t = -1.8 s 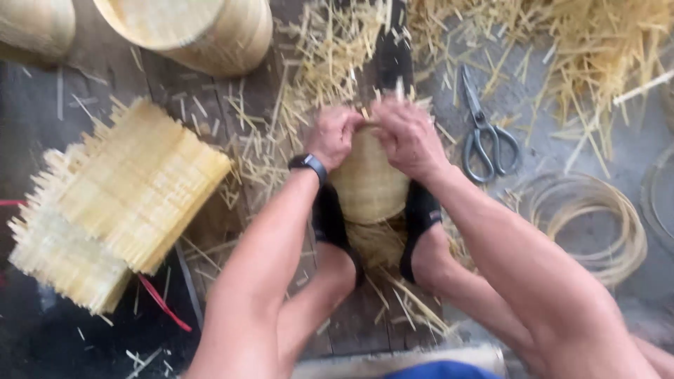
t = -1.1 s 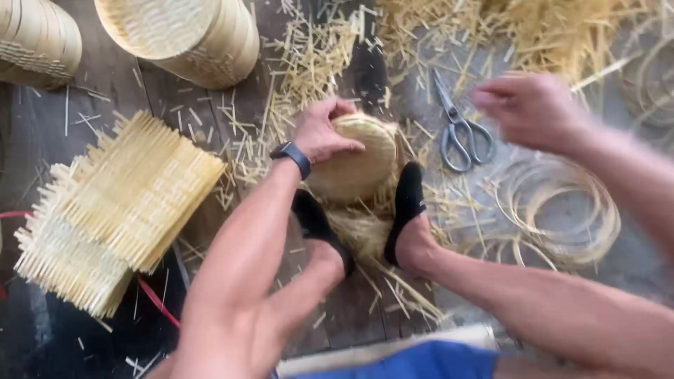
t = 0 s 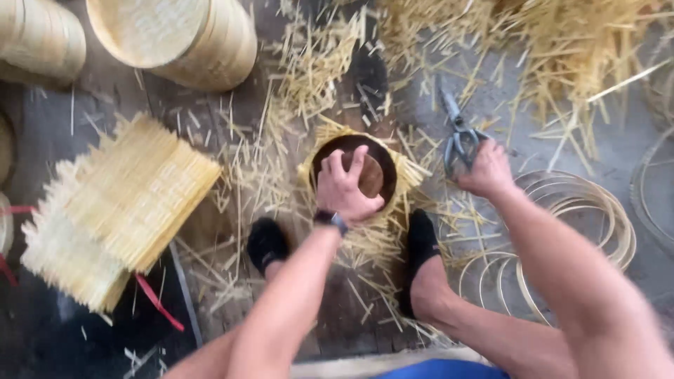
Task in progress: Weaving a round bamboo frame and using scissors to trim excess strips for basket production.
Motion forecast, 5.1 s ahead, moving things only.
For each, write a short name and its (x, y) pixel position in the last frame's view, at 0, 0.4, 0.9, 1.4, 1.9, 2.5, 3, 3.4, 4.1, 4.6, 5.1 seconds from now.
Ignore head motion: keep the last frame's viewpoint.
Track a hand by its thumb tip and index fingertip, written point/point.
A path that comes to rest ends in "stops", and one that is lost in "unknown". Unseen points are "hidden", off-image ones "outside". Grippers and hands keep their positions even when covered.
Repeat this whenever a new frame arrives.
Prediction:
metal scissors: (459, 128) (472, 128) (453, 166) (445, 153) (425, 148) (429, 144) (433, 148) (433, 144) (417, 138) (424, 145) (431, 146)
shallow round woven bamboo basket: (356, 172) (349, 159) (358, 165) (361, 168) (358, 169) (358, 172) (357, 173) (359, 176) (360, 173) (361, 179) (359, 181)
left hand: (378, 196)/(364, 146) (391, 185)/(343, 135) (393, 180)/(345, 140) (386, 197)/(367, 143) (387, 196)/(377, 150) (379, 199)/(368, 148) (385, 196)/(356, 143) (375, 204)/(372, 154) (381, 192)/(363, 142) (385, 205)/(368, 145) (392, 200)/(366, 146)
right hand: (455, 172)/(477, 149) (465, 178)/(491, 156) (453, 190)/(478, 174) (457, 162)/(473, 153) (431, 161)/(455, 141) (448, 156)/(465, 146) (455, 159)/(467, 150) (452, 150)/(468, 142) (437, 150)/(453, 134) (450, 154)/(466, 144) (459, 151)/(468, 139)

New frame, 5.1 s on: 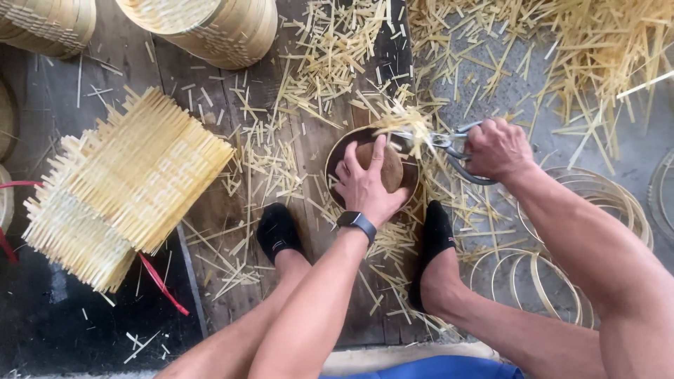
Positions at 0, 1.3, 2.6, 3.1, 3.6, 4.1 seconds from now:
metal scissors: (442, 141) (503, 120) stops
round dark wooden mold: (372, 171) (387, 176) (394, 186) (391, 170) (404, 173) (446, 167)
shallow round woven bamboo basket: (372, 171) (386, 176) (392, 184) (389, 168) (387, 150) (338, 162)
left hand: (404, 192)/(382, 135) (362, 129)/(355, 133) (354, 185)/(345, 183) (370, 196)/(371, 196) (382, 175)/(370, 153) (287, 159)/(308, 157)
right hand: (470, 147)/(480, 136) (460, 148)/(458, 141) (436, 177)/(438, 179) (427, 192)/(427, 195) (387, 188)/(422, 165) (450, 176)/(461, 139)

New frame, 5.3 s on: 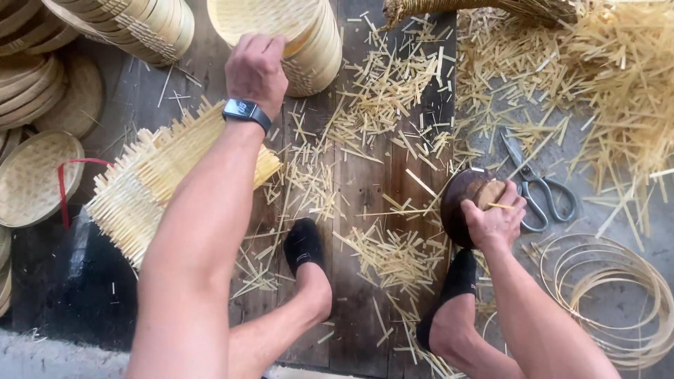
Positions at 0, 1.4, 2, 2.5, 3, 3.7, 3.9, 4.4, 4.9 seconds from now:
round dark wooden mold: (474, 206) (392, 201) (392, 201) (392, 201) (392, 201) hidden hidden hidden hidden
shallow round woven bamboo basket: (265, 15) (272, 28) (286, 27) (280, 27) hidden hidden hidden hidden hidden
woven bamboo mat: (205, 156) (205, 156) (205, 156) (205, 156) (204, 147) (400, 192) (397, 190) (394, 184) (388, 207)
stack of woven bamboo baskets: (286, 44) (286, 44) (288, 50) (287, 61) stops
left hand: (273, 49)/(286, 39) (272, 119)/(252, 113) (227, 20)/(233, 21) (257, 107)/(208, 65) (217, 149)/(219, 157) (356, 194)/(343, 181) (355, 198)/(351, 188) (358, 191)/(335, 172) (469, 180)/(479, 168)
right hand: (464, 204)/(510, 181) (436, 154)/(449, 138) outside/(339, 7) (369, 9)/(369, 26) (489, 177)/(479, 176) (438, 197)/(448, 184) (441, 196)/(450, 185) (559, 277)/(564, 272) (509, 215)/(510, 177)

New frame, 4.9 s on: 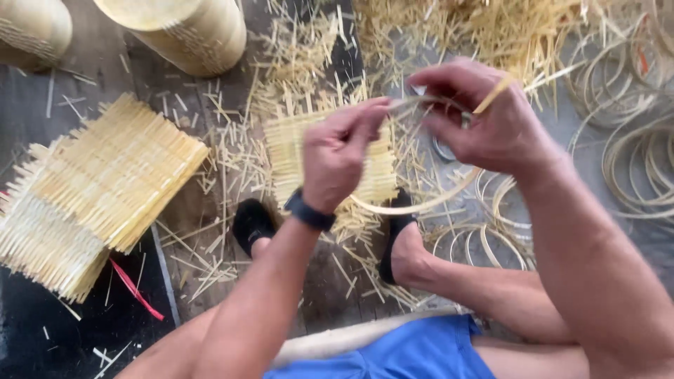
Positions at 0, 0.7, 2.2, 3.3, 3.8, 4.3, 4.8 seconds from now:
woven bamboo mat: (329, 158) (329, 158) (329, 158) (329, 158) (329, 158) (322, 131) (319, 136)
thin bamboo hoop: (416, 156) (379, 233) (327, 150) (327, 168) (330, 170) (336, 157) (332, 161)
left hand: (377, 115)/(383, 106) (320, 115)/(334, 183) (253, 131)/(278, 144) (287, 174)/(280, 169) (288, 174)/(283, 171) (320, 128)/(323, 122) (317, 126)/(318, 118)
right hand: (414, 138)/(408, 107) (350, 179)/(346, 168) (378, 137)/(376, 137) (367, 156)/(372, 153) (373, 158)/(376, 154) (313, 207)/(309, 167) (332, 162)/(322, 137)

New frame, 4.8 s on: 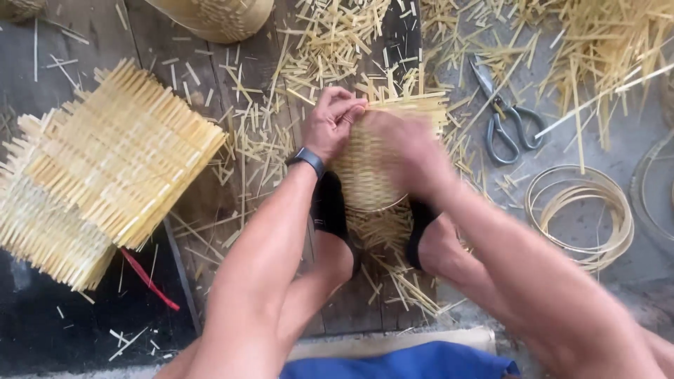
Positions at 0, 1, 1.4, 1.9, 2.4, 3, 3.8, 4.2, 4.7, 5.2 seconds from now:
metal scissors: (498, 105) (498, 105) (489, 105) (482, 127) (444, 129) (446, 122) (443, 136) (437, 128) (429, 124) (428, 125)
round dark wooden mold: hidden (388, 122) (371, 143) (378, 154) stops
woven bamboo mat: (379, 156) (422, 130) (383, 141) (386, 155) (380, 156) (386, 164) (380, 163) (380, 158) stops
left hand: (360, 110)/(362, 98) (387, 155)/(397, 150) (404, 157)/(355, 109) (387, 190)/(402, 139) (386, 184)/(378, 124) (372, 197)/(405, 141) (402, 166)/(372, 126) (396, 178)/(389, 129) (400, 179)/(384, 122) (402, 183)/(388, 126)
right hand: (374, 160)/(366, 126) (576, 105)/(572, 114) (494, 142)/(516, 122) (475, 150)/(498, 141) (468, 134)/(479, 130) (450, 143)/(477, 123) (462, 148)/(477, 138) (463, 142)/(476, 140) (442, 147)/(467, 119) (441, 146)/(463, 120)

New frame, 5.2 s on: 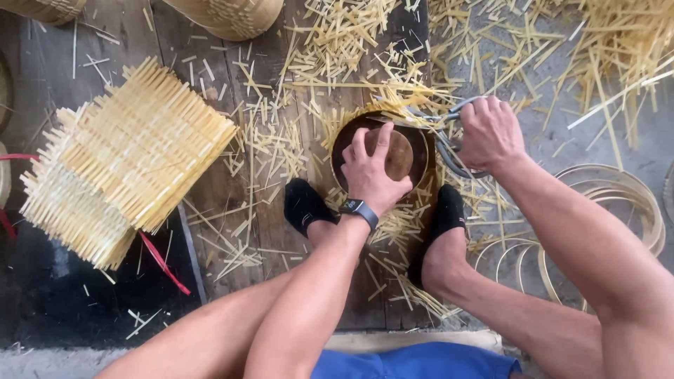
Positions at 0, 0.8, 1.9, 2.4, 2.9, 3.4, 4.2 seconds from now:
metal scissors: (436, 123) (429, 122) (514, 94) stops
round dark wooden mold: (380, 155) (379, 155) (386, 167) (398, 168) (394, 163) (397, 141) (414, 148)
woven bamboo mat: (380, 153) (379, 154) (386, 167) (398, 168) (394, 163) (397, 143) (400, 131)
left hand: (405, 179)/(390, 122) (402, 182)/(393, 126) (383, 107)/(375, 107) (400, 111)/(392, 112) (353, 154)/(346, 153) (368, 172)/(372, 167) (369, 165)/(372, 139)
right hand: (451, 145)/(474, 118) (442, 138)/(474, 115) (426, 145)/(430, 140) (433, 142)/(438, 145) (436, 157)/(442, 166) (431, 167)/(430, 169) (395, 158)/(430, 140)

